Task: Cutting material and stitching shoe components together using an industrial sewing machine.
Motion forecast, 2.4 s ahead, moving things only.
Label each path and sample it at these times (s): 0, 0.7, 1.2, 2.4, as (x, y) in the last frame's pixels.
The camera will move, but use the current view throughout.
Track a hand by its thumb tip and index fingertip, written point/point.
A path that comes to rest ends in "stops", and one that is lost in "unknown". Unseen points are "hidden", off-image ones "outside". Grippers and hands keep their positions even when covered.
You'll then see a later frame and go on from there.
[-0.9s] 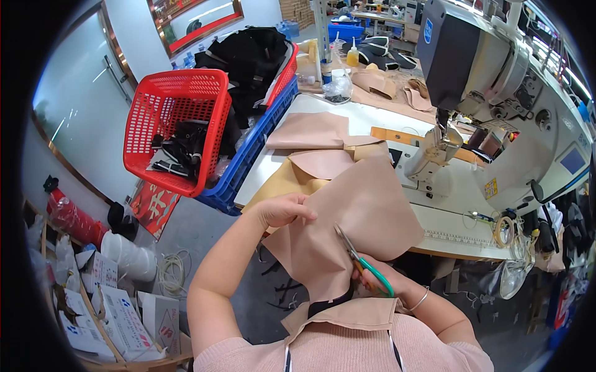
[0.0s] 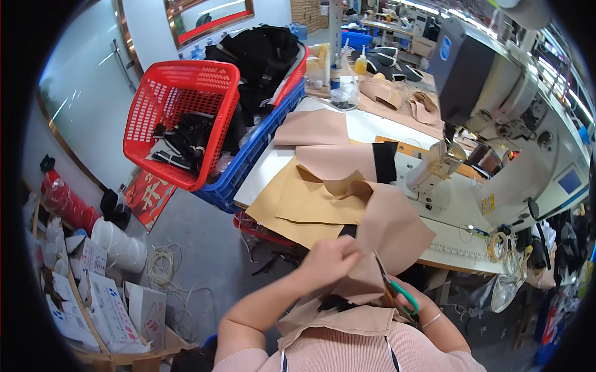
green-handled scissors: (389, 282) (391, 273) (378, 254) (476, 231)
pink leather piece with black trim: (356, 282) (357, 270) (345, 255) (311, 127)
pink leather piece: (391, 223) (398, 234) (391, 221) (385, 244)
left hand: (359, 256)/(354, 251) (353, 251)/(350, 251) (342, 235)/(341, 232) (279, 134)/(278, 132)
right hand: (401, 298)/(377, 275) (400, 294)/(377, 266) (381, 274)/(368, 246) (420, 245)/(432, 225)

